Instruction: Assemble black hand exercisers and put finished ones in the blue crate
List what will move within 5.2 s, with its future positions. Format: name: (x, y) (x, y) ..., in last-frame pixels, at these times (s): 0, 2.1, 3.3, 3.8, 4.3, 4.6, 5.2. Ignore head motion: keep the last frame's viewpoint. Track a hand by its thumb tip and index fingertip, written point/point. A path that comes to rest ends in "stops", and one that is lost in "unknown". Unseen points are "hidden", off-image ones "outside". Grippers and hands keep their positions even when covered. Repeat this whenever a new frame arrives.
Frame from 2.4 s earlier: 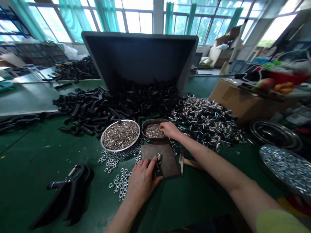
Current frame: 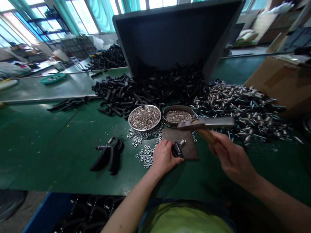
wooden-handled hammer: (210, 136) (238, 160) stops
black exerciser handle with spring: (177, 151) (191, 157) (198, 171) (187, 164) (186, 169) (185, 166) (179, 159)
black hooked exerciser handle: hidden (139, 126) (178, 162) (173, 158) (172, 163) (176, 159) (166, 156)
left hand: (182, 161)/(175, 147) (143, 125)/(140, 121) (201, 170)/(192, 160) (188, 165)/(174, 136) (188, 171)/(175, 145) (187, 168)/(178, 143) (142, 123)/(141, 121)
right hand: (207, 146)/(197, 136) (188, 146)/(185, 146) (193, 154)/(190, 159) (186, 150)/(180, 156) (178, 155)/(180, 159) (179, 151)/(179, 154) (152, 122)/(150, 123)

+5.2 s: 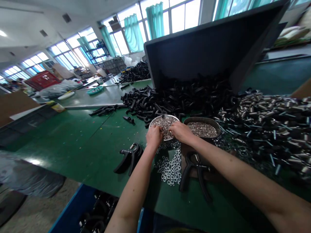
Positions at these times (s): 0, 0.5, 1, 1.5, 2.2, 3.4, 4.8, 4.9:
wooden-handled hammer: (291, 198) (291, 198) (291, 198) (291, 198) (279, 181) (297, 200) (231, 169) (231, 169)
black exerciser handle with spring: (202, 179) (202, 179) (202, 179) (201, 177) (202, 179) (185, 163) (188, 165) (188, 165)
black hooked exerciser handle: (186, 172) (186, 172) (186, 172) (185, 172) (188, 166) (190, 175) (203, 175) (203, 175)
left hand: (161, 132)/(161, 130) (162, 126)/(160, 127) (162, 126)/(162, 126) (190, 155)/(188, 154) (195, 163)/(197, 165) (194, 171)/(195, 164) (198, 128)/(198, 129) (200, 127)/(199, 128)
right hand: (171, 132)/(170, 133) (173, 127)/(172, 128) (199, 150)/(195, 148) (195, 152)/(191, 152) (249, 168)/(250, 167) (240, 166)/(234, 158) (205, 143)/(205, 143) (203, 150)/(203, 150)

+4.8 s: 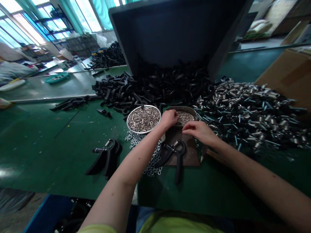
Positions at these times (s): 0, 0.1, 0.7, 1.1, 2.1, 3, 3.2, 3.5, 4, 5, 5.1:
wooden-handled hammer: (215, 156) (215, 156) (215, 156) (215, 156) (206, 139) (193, 163) (200, 152) (197, 154) (227, 166) (257, 192) (257, 192)
black exerciser handle with spring: (166, 155) (166, 155) (165, 157) (167, 156) (168, 154) (168, 154) (169, 154) (164, 153) (98, 156) (93, 160) (93, 160)
black hooked exerciser handle: (180, 162) (180, 162) (180, 163) (180, 163) (182, 161) (181, 164) (182, 163) (177, 161) (110, 158) stops
black straight exerciser handle: hidden hidden hidden hidden hidden hidden hidden hidden hidden (142, 104) (132, 117)
left hand: (177, 117)/(178, 118) (179, 116)/(178, 117) (171, 141)/(167, 143) (176, 148)/(173, 149) (178, 151)/(174, 148) (170, 160)/(167, 158) (170, 159)/(167, 157) (165, 157)/(162, 156) (99, 148)/(96, 148) (143, 96)/(139, 96) (138, 111)/(135, 108)
right hand: (183, 132)/(183, 132) (180, 138)/(181, 139) (178, 140)/(178, 140) (176, 142)/(177, 141) (201, 139)/(194, 131) (196, 160)/(192, 159) (198, 154)/(192, 148) (198, 156)/(194, 151) (218, 165)/(217, 157) (211, 123)/(212, 123) (216, 119)/(216, 119)

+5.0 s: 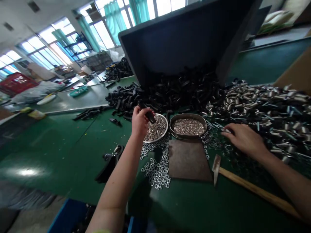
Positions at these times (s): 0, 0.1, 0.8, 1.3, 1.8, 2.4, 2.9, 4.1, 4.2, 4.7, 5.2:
black straight exerciser handle: (148, 115) (139, 128) (149, 162) (163, 180) (179, 192) (186, 197) (185, 183) (176, 179) (177, 180) (177, 183) (178, 173)
small metal spring: hidden (229, 127) (207, 157) (184, 178) (185, 176) (197, 178) (187, 161) (169, 158) (169, 158) (171, 158) (172, 154)
adjusting screw with black knob: hidden hidden hidden hidden hidden hidden hidden (207, 146) (196, 162) (177, 172) (183, 168)
left hand: (149, 108)/(145, 107) (144, 123)/(141, 119) (149, 163)/(153, 158) (180, 181)/(178, 174) (192, 184)/(187, 180) (203, 197)/(197, 191) (183, 162)/(194, 175) (172, 158)/(176, 167) (173, 159)/(176, 168) (173, 163)/(176, 170) unknown
right hand: (223, 131)/(224, 131) (227, 128)/(227, 127) (206, 157)/(208, 154) (183, 179)/(183, 173) (187, 177)/(184, 168) (207, 153)/(204, 154) (198, 162)/(197, 163) (213, 147)/(209, 141) (204, 165)/(198, 157) (188, 181)/(176, 176) (189, 167)/(181, 161)

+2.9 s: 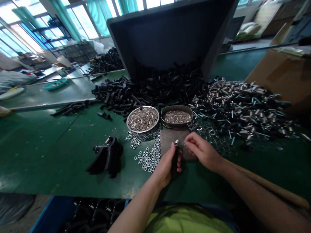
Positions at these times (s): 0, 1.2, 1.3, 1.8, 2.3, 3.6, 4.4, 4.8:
black straight exerciser handle: (175, 161) (167, 159) (168, 160) (169, 161) (169, 151) stops
small metal spring: (177, 142) (161, 142) (161, 143) (163, 141) (164, 136) hidden (174, 139) (175, 139)
adjusting screw with black knob: hidden (193, 129) (185, 141) (169, 150) (173, 146) stops
left hand: (173, 143)/(183, 154) (164, 142)/(167, 149) (164, 143)/(167, 150) (165, 145)/(168, 150) unknown
right hand: (186, 141)/(185, 143) (198, 129)/(194, 124) (191, 142)/(186, 137) (178, 155)/(168, 153) (178, 144)/(172, 141) (146, 118)/(147, 119) (164, 125)/(161, 126) (172, 138)/(168, 136)

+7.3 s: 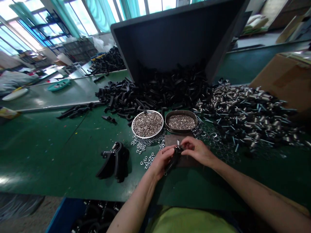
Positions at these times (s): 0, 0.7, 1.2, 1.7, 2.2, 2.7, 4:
wooden-handled hammer: (248, 179) (241, 175) (205, 155) (215, 161) (214, 158) stops
black straight exerciser handle: (173, 161) (179, 156) (179, 155) (179, 156) (187, 156) (191, 161) (186, 169)
small metal spring: (178, 142) (185, 149) (185, 150) (186, 151) (189, 148) (192, 145) (181, 142)
adjusting screw with black knob: (176, 150) (181, 157) (181, 157) (181, 157) (193, 156) (192, 154) (197, 158)
black hooked exerciser handle: (109, 120) (109, 120) (109, 120) (109, 120) (109, 120) (110, 119) (167, 152)
left hand: (174, 148)/(178, 146) (184, 165)/(177, 151) (184, 166)/(177, 151) (184, 165)/(177, 151) (192, 165)/(184, 149) (108, 118)/(110, 113) (186, 165)/(176, 152)
right hand: (181, 150)/(180, 147) (219, 168)/(221, 163) (207, 156)/(197, 146) (209, 159)/(202, 149) (190, 153)/(186, 144) (189, 152)/(187, 153) (184, 151)/(181, 152)

